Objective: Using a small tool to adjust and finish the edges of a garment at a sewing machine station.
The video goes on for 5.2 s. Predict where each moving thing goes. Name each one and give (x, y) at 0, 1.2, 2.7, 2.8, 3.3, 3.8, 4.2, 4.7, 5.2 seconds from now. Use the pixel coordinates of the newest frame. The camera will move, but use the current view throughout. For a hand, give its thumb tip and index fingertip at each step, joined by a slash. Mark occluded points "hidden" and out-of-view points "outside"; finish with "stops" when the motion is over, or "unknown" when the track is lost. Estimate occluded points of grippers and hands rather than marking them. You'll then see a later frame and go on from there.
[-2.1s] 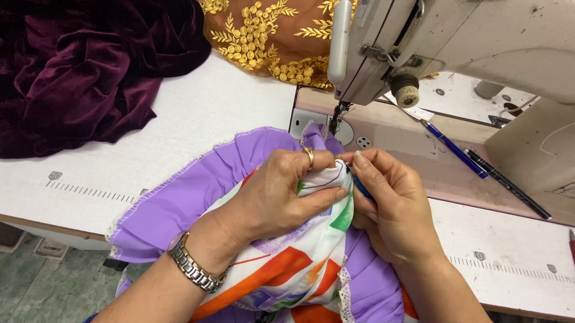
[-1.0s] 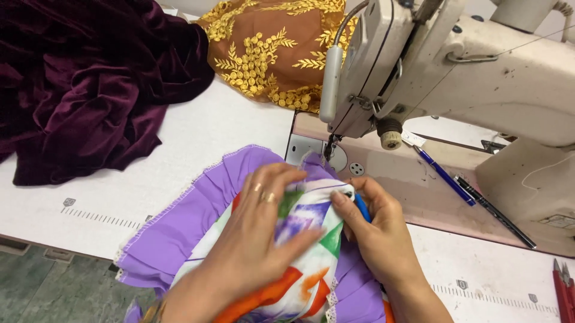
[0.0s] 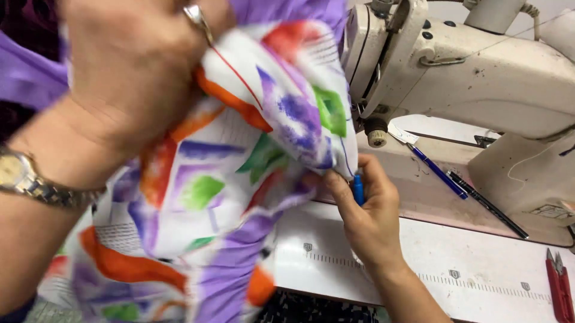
white patterned garment with purple ruffles: (211, 170) (183, 154) (184, 156) stops
blue-handled seam ripper: (358, 188) (347, 174) hidden hidden hidden hidden hidden hidden hidden
left hand: outside/(179, 40) (297, 154)/(298, 156) (299, 167)/(301, 159) (300, 166)/(303, 158) (300, 165)/(302, 159) (301, 167)/(304, 160) (305, 174)/(303, 174) (302, 169)/(297, 174) (300, 169)/(298, 170)
right hand: (329, 174)/(333, 165) (331, 169)/(321, 161) (323, 176)/(311, 163) (323, 175)/(311, 166) (322, 177)/(309, 166) (323, 176)/(311, 168) (324, 178)/(317, 172) (329, 172)/(317, 163) (321, 176)/(312, 167)

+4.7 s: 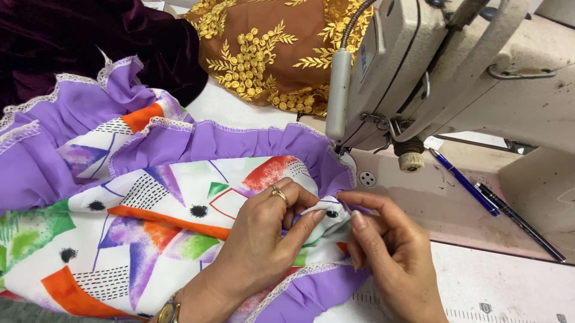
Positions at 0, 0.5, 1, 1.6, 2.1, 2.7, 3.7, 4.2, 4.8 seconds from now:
left hand: (321, 212)/(314, 216) (319, 212)/(316, 213) (325, 221)/(320, 221) (333, 232)/(324, 235) (315, 210)/(316, 208) (312, 210)/(319, 206) (320, 216)/(322, 211) (322, 217)/(318, 215) (318, 215)/(312, 214)
right hand: (356, 218)/(338, 200) (344, 221)/(332, 204) (349, 215)/(336, 208) (356, 209)/(344, 227) (345, 220)/(333, 207) (342, 221)/(332, 213) (346, 219)/(336, 214) (371, 207)/(353, 196) (342, 219)/(332, 207)

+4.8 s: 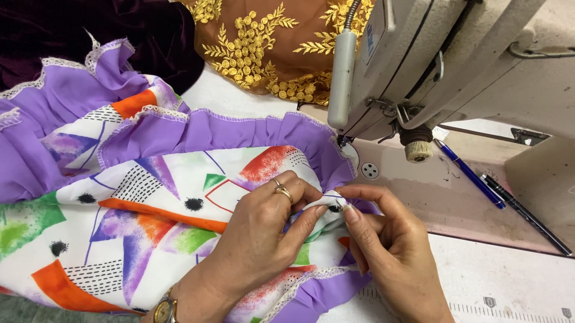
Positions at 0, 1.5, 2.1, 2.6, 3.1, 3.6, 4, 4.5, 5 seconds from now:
right hand: (346, 211)/(335, 199) (344, 213)/(331, 199) (346, 212)/(334, 203) (345, 214)/(332, 201) (347, 211)/(334, 200) (342, 216)/(327, 191) (341, 214)/(327, 190) (339, 217)/(324, 191) (341, 215)/(324, 194)

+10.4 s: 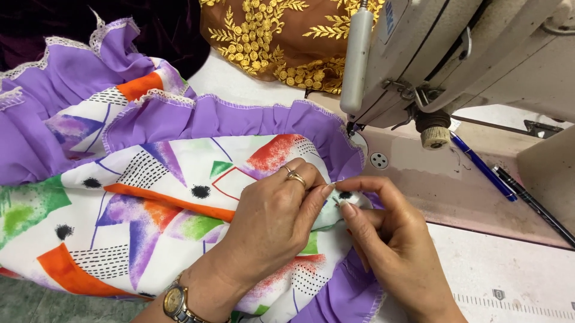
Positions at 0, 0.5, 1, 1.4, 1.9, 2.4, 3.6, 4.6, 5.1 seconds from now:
left hand: (327, 186)/(316, 195) (328, 185)/(317, 194) (327, 190)/(315, 200) (326, 186)/(314, 196) (326, 186)/(314, 197) (325, 186)/(312, 199) (327, 188)/(314, 197) (358, 219)/(354, 213) (337, 219)/(329, 220)
right hand: (343, 209)/(335, 193) (341, 209)/(336, 193) (351, 206)/(338, 199) (341, 212)/(335, 196) (340, 211)/(336, 196) (345, 209)/(339, 205) (398, 187)/(373, 194) (351, 214)/(360, 231) (351, 218)/(359, 232)

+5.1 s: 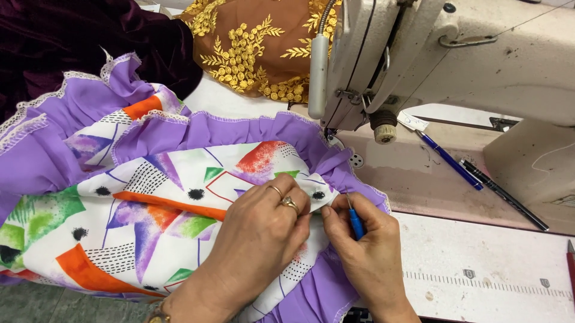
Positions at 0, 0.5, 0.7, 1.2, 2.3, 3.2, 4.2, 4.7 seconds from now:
blue-handled seam ripper: (355, 222) (345, 222) (343, 221) (354, 210) (344, 217) (352, 220) (359, 216) (358, 219)
left hand: (309, 211)/(302, 212) (297, 203)/(300, 200) (308, 207)/(304, 194) (308, 206)/(301, 216) (294, 213)/(300, 209) (309, 198)/(302, 203) (315, 200)/(310, 210) (323, 209)/(306, 211)
right hand: (324, 211)/(332, 223) (319, 213)/(323, 220) (320, 211)/(323, 213) (328, 206)/(332, 211) (323, 212)/(328, 217) (329, 217)/(333, 217) (322, 213)/(328, 200) (323, 210)/(326, 204)

